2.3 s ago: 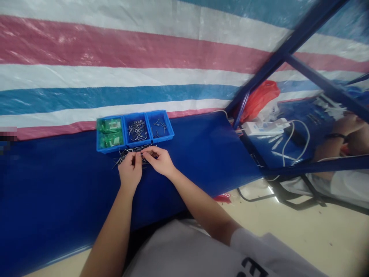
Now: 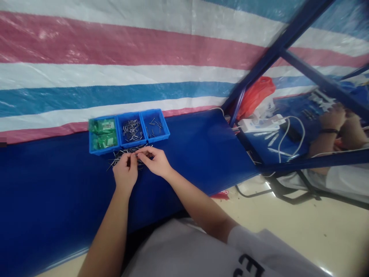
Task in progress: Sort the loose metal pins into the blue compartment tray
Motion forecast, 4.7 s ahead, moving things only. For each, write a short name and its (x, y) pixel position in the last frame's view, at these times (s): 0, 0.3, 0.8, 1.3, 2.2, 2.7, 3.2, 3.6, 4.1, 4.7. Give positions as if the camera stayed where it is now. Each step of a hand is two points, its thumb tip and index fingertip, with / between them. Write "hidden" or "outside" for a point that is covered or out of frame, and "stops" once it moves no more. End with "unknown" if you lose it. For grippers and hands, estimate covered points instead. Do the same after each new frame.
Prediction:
left hand: (134, 155)/(136, 157) (134, 155)/(136, 156) (134, 155)/(135, 156) (135, 155)/(136, 157) (132, 156)/(133, 164) (131, 156)/(132, 155) stops

